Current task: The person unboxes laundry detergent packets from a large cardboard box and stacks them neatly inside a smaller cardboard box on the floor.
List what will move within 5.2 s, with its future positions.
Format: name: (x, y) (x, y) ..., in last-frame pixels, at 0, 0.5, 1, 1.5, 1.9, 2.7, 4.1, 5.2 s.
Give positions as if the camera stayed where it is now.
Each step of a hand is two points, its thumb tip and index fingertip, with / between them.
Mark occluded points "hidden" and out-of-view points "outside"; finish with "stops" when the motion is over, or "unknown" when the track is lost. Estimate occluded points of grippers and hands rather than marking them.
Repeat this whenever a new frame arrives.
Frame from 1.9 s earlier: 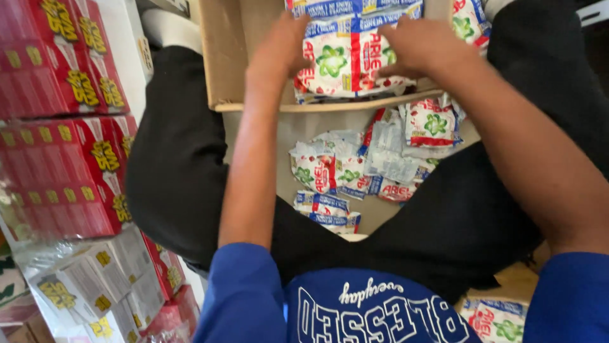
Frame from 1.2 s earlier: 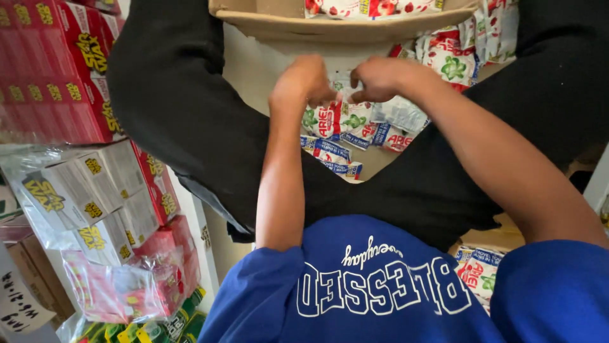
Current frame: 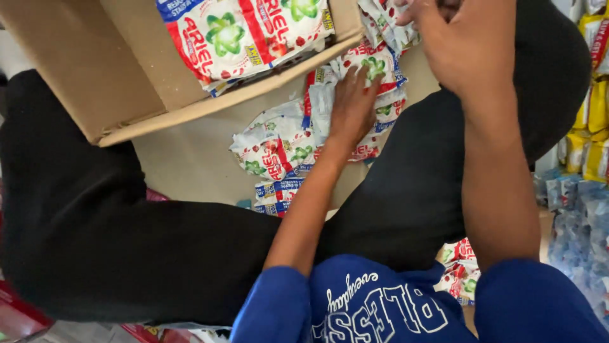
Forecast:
folded strip of Ariel detergent packets: (373, 71) (367, 71) (353, 86) (308, 104) (316, 91) (319, 106) (319, 101) (140, 6)
left hand: (366, 107)/(376, 75) (377, 80)/(377, 67) (335, 129)/(346, 115) (254, 133)/(244, 112) (277, 106)/(256, 116) (270, 121)/(255, 114) (248, 168)/(208, 120) (93, 74)/(71, 75)
right hand: (423, 0)/(413, 5) outside (392, 3)/outside (370, 79)/(366, 68) (359, 72)/(369, 70) (350, 85)/(357, 64) (354, 98)/(361, 80) outside

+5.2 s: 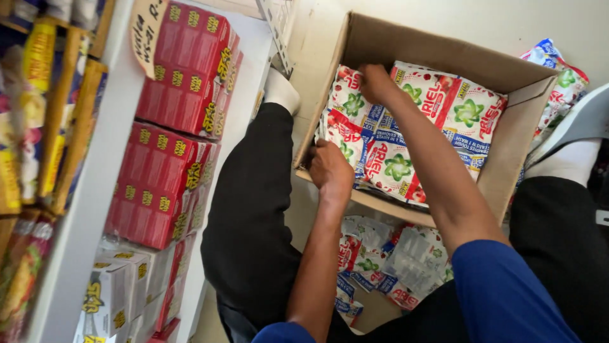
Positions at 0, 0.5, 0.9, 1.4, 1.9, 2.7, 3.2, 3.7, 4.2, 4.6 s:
folded strip of Ariel detergent packets: (347, 119) (341, 126) (342, 117) (335, 119) (353, 127) stops
bunch of Ariel detergent packets: (417, 259) (417, 259) (417, 259) (417, 259) (417, 259) (417, 259) (440, 264) (420, 239) (407, 240) (399, 240)
left hand: (336, 158)/(323, 149) (353, 168)/(345, 156) (352, 168)/(344, 156) (363, 167)/(359, 155) (382, 167)/(379, 159) (405, 247)/(395, 245) (438, 255)/(433, 238) (422, 244)/(421, 218) (418, 215)/(406, 228) (405, 209)/(389, 219)
right hand: (360, 80)/(358, 78) (357, 85)/(354, 75) (332, 126)/(338, 79) (341, 144)/(334, 94) (388, 159)/(386, 139) (466, 280)/(471, 277) (464, 271)/(471, 261) (449, 249)/(459, 227) (403, 240)/(433, 221) (397, 247)/(413, 231)

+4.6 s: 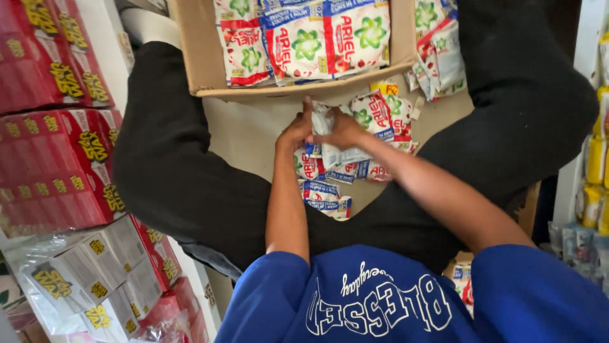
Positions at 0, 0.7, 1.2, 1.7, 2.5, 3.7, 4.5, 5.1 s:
left hand: (308, 97)/(310, 117) (303, 142)/(301, 130) (295, 134)/(293, 125) (288, 126)/(276, 113) (315, 118)/(315, 111) (312, 121)/(313, 114) (335, 147)/(340, 141) (296, 135)/(276, 129)
right hand: (318, 137)/(331, 115) (377, 119)/(383, 112) (361, 130)/(368, 125) (384, 112)/(395, 107) (385, 112)/(394, 109) (345, 138)/(339, 118) (360, 136)/(364, 140) (346, 134)/(352, 140)

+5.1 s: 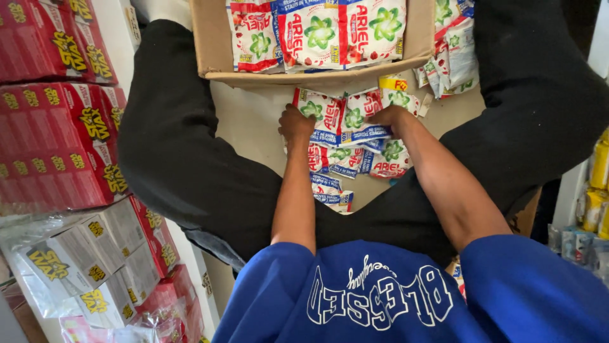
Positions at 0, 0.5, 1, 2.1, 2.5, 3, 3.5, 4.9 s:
bunch of Ariel detergent packets: (341, 118) (336, 115) (343, 130) outside outside outside outside (251, 10)
left hand: (314, 115)/(293, 108) (306, 107)/(291, 103) (320, 113)/(293, 103) (242, 7)/outside (269, 32)/(249, 23) (273, 27)/(259, 13) (278, 35)/(271, 27) (301, 130)/(302, 120)
right hand: (362, 119)/(367, 125) (364, 118)/(362, 116) (354, 119)/(359, 123) outside outside outside outside (329, 129)/(335, 116)

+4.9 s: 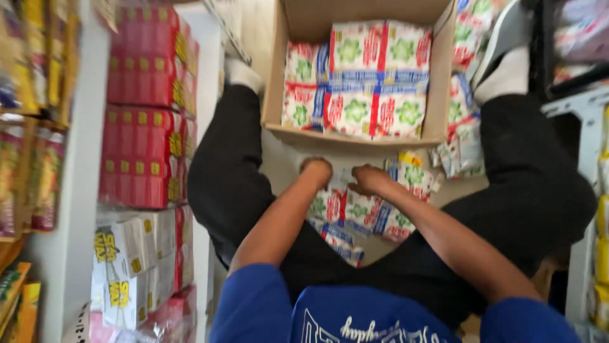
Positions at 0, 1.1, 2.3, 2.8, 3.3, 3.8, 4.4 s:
strip of Ariel detergent packets: (340, 243) (344, 253) (359, 190) (367, 197) (359, 202) (358, 209) (364, 205)
left hand: (324, 186)/(326, 178) (323, 167)/(326, 150) (321, 163)/(314, 160) (352, 177)/(345, 164) (354, 188)/(357, 180) (351, 202)/(350, 187) (347, 205)/(335, 192)
right hand: (349, 189)/(356, 180) (322, 244)/(311, 229) (380, 186)/(377, 172) (397, 181)/(408, 177) (366, 206)/(375, 170) (372, 202)/(380, 192) (380, 183)/(384, 172)

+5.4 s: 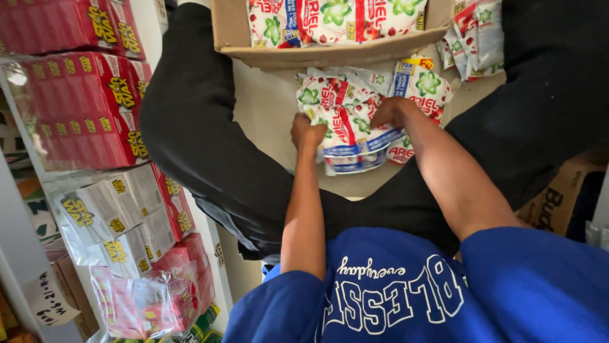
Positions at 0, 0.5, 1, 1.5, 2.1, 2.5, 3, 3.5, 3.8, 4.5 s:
strip of Ariel detergent packets: (354, 131) (348, 140) (362, 113) (329, 102) (300, 107) (288, 102) (302, 99) (320, 101) (327, 102) (332, 102)
left hand: (325, 128)/(310, 121) (330, 142)/(317, 131) (328, 118)/(332, 97) (293, 90)/(266, 92) (266, 96)/(254, 92) (248, 92)/(231, 84) (262, 89)/(241, 86) (343, 90)/(332, 79) (287, 93)/(266, 93) (306, 90)/(276, 91)
right hand: (371, 134)/(375, 135) (361, 141)/(363, 132) (378, 116)/(388, 94) (340, 110)/(346, 93) (310, 113)/(302, 98) (297, 107)/(292, 94) (294, 115)/(290, 86) (371, 82)/(375, 83) (356, 78)/(363, 73) (355, 90)/(367, 85)

